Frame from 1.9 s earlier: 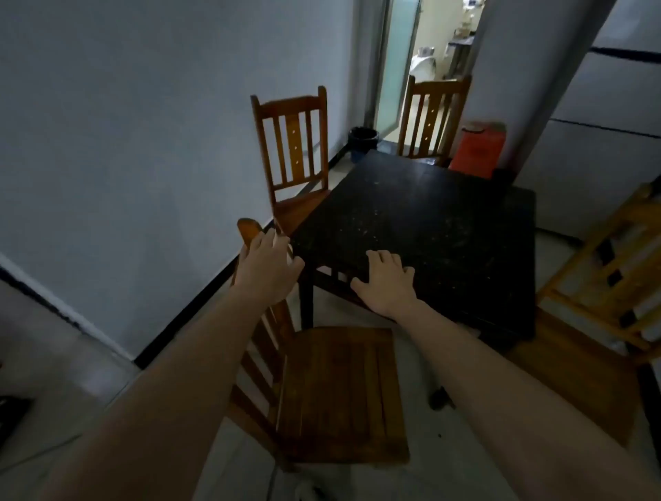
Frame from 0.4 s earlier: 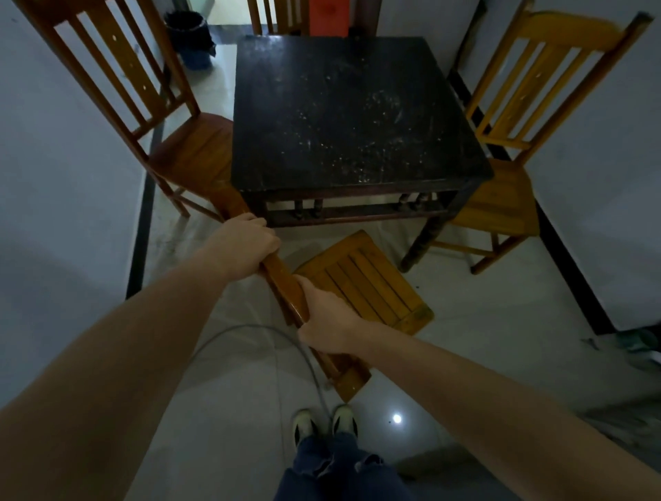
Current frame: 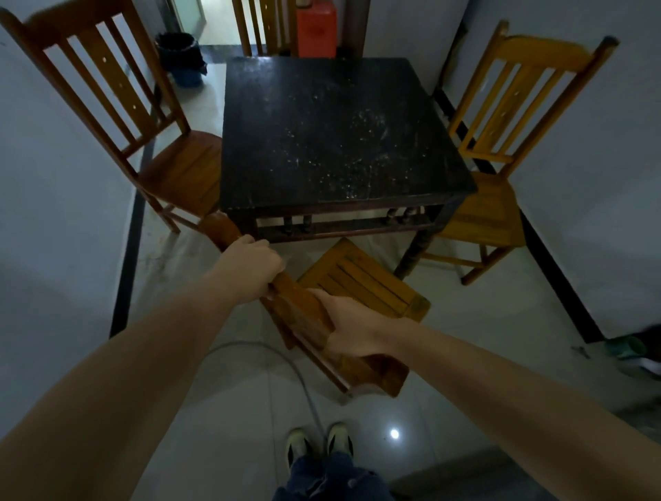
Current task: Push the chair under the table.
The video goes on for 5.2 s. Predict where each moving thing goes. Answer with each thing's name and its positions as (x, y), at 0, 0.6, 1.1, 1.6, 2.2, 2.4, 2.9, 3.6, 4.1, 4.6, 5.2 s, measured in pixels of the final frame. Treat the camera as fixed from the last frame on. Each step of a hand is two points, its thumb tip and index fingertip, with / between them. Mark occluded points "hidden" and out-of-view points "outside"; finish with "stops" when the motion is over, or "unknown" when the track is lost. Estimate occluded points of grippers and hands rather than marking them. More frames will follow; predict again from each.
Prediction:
wooden slat-back chair: (330, 315) (342, 298) (371, 290) (388, 276) (373, 276) (371, 278) (374, 277) (368, 274) (636, 38) stops
left hand: (279, 287)/(280, 273) (338, 292)/(335, 272) (392, 275)/(388, 245) (403, 255)/(399, 238) (387, 251)/(379, 239) (387, 253)/(378, 242) (398, 244)/(387, 233) (394, 236)/(382, 227) (415, 173)/(420, 192) (516, 160)/(516, 165) (558, 156)/(540, 157)
right hand: (321, 342)/(298, 287) (388, 298)/(368, 289) (442, 270)/(445, 259) (454, 240)/(454, 228) (433, 245)/(437, 234) (435, 247)/(438, 238) (444, 234)/(448, 225) (436, 229)/(438, 218) (455, 207)/(467, 205) (548, 177)/(545, 180) (581, 157)/(572, 155)

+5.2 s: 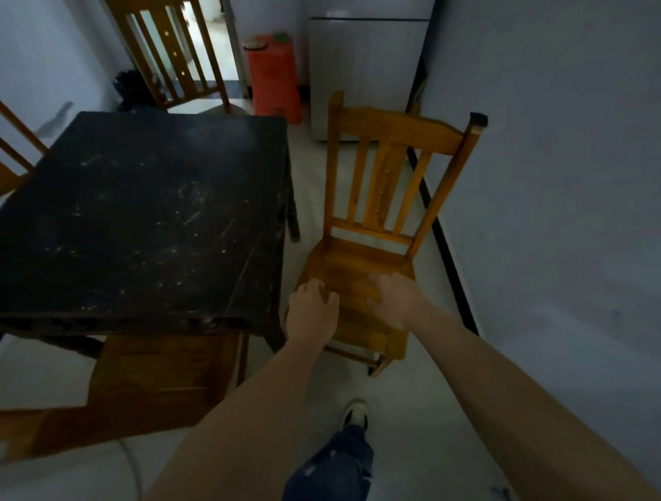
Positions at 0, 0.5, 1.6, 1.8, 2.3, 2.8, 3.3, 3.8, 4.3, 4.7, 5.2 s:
wooden chair with black-capped post: (372, 240) (372, 240) (365, 222) (365, 220) (373, 213) (381, 200) (371, 195) (364, 200) (356, 199) (354, 196) (353, 191)
left hand: (333, 289)/(325, 283) (380, 232)/(367, 229) (458, 119)/(402, 148) (450, 130)/(398, 149) (456, 126)/(400, 143) (463, 131)/(410, 135) (435, 149)/(404, 130) (406, 162)/(378, 141) (385, 158)/(365, 140) (377, 151)/(360, 134) (372, 150)/(357, 131)
right hand: (365, 296)/(366, 287) (420, 202)/(418, 202) (412, 105)/(390, 100) (398, 113)/(375, 105) (393, 115)/(377, 120) (409, 108)/(393, 108) (405, 113)/(388, 109) (394, 127)/(375, 118) (377, 128)/(356, 121) (370, 123)/(351, 117) (365, 121)/(349, 114)

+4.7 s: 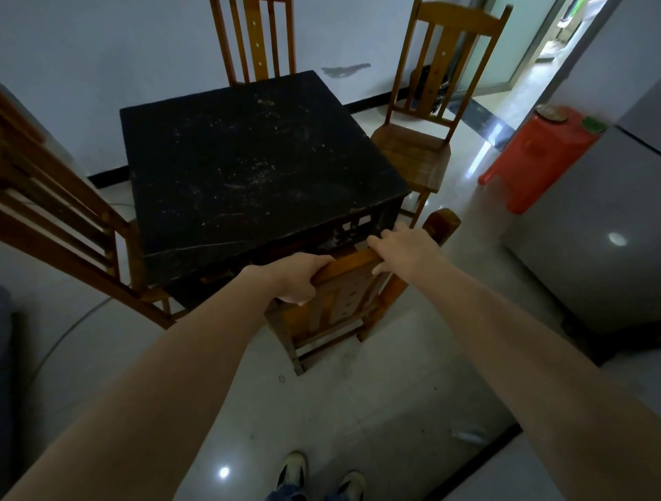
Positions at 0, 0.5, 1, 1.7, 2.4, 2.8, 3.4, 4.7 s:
wooden chair with black-capped post: (336, 308) (338, 303) (343, 305) (388, 222) stops
wooden slat-back chair: (419, 126) (419, 126) (419, 126) (419, 126) (419, 126) (419, 126) (419, 126) (408, 117)
left hand: (310, 294)/(339, 263) (309, 286)/(342, 257) (344, 283)/(333, 282) (405, 186)/(400, 208) (460, 132)/(464, 143) (476, 98)/(464, 102) (466, 42)/(450, 50) (483, 21)/(462, 29)
right hand: (369, 266)/(368, 241) (370, 260)/(371, 236) (373, 253)/(379, 241) (432, 184)/(436, 186) (489, 138)/(487, 137) (500, 99)/(497, 99) (486, 33)/(478, 26) (448, 19)/(439, 19)

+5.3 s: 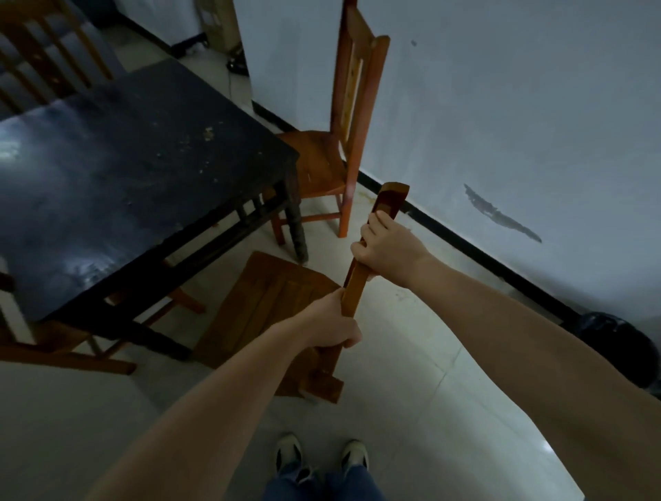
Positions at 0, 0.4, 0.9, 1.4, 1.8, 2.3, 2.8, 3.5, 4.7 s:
wooden slat-back chair: (325, 310) (290, 294) (271, 287) (266, 277) (253, 274) (252, 265) (252, 264) (281, 163) (281, 163)
left hand: (356, 337)/(359, 309) (295, 312)/(307, 285) (226, 284)/(245, 271) (221, 253)/(237, 241) (206, 247)/(213, 222) (217, 227)/(219, 215) (219, 235)/(220, 223) (241, 177)/(251, 180) (353, 59)/(349, 65)
right hand: (372, 265)/(371, 249) (326, 247)/(325, 233) (277, 229)/(279, 216) (268, 212)/(266, 204) (254, 204)/(249, 192) (253, 192)/(246, 180) (254, 195)/(246, 182) (258, 152)/(257, 144) (390, 37)/(386, 35)

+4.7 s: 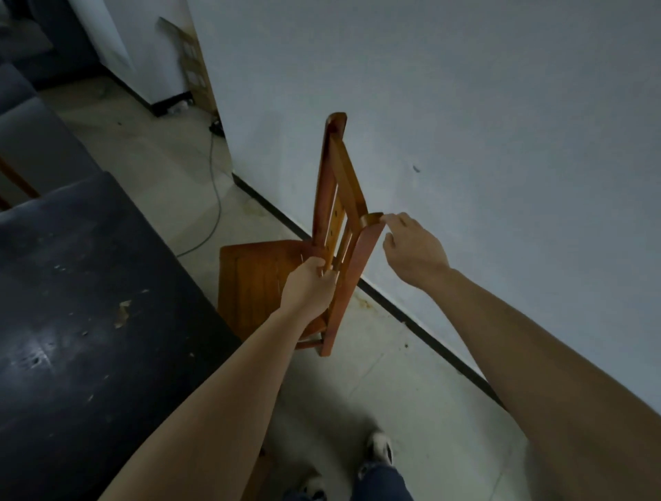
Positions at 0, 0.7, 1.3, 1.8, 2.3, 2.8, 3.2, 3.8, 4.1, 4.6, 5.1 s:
reddish wooden slat-back chair: (320, 271) (321, 253) (311, 252) (287, 243) (267, 236) (253, 234) (237, 230) (233, 238) (232, 240) (228, 235) (215, 239)
left hand: (330, 260)/(326, 256) (369, 192)/(353, 199) (360, 191)/(344, 201) (325, 176)/(311, 188) (306, 168)/(297, 172) (292, 161)/(286, 166) (269, 148)/(264, 150) (273, 150)/(254, 160) (271, 154)/(250, 157) (262, 152)/(252, 154) (238, 149)/(229, 154)
right hand: (387, 229)/(382, 216) (359, 188)/(338, 164) (335, 173)/(321, 164) (300, 162)/(284, 153) (283, 152)/(267, 151) (265, 148)/(252, 148) (241, 139)/(227, 141) (238, 141)/(224, 142) (234, 143)/(221, 144) (232, 138)/(219, 139) (210, 138)/(194, 138)

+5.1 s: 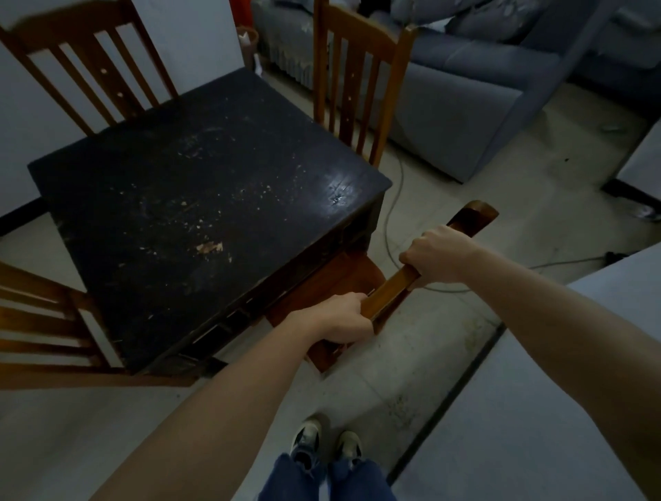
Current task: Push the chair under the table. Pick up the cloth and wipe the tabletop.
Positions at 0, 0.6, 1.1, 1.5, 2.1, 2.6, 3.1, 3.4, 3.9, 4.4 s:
reddish wooden slat-back chair: (362, 300) (362, 302) (360, 303) (354, 309) (352, 311) (348, 318) (348, 318) (348, 318) hidden hidden
left hand: (370, 331)/(376, 316) (368, 349)/(374, 341) (373, 349)/(370, 335) (358, 341)/(374, 303) (359, 347)/(360, 306) (307, 284)/(308, 276) (135, 370)/(133, 357) outside outside outside
right hand: (400, 282)/(401, 260) (400, 293)/(402, 272) (407, 291)/(405, 271) (396, 284)/(396, 263) (396, 293)/(395, 271) (366, 281)/(344, 274) (188, 359)/(183, 350) (59, 456)/(63, 444) outside outside

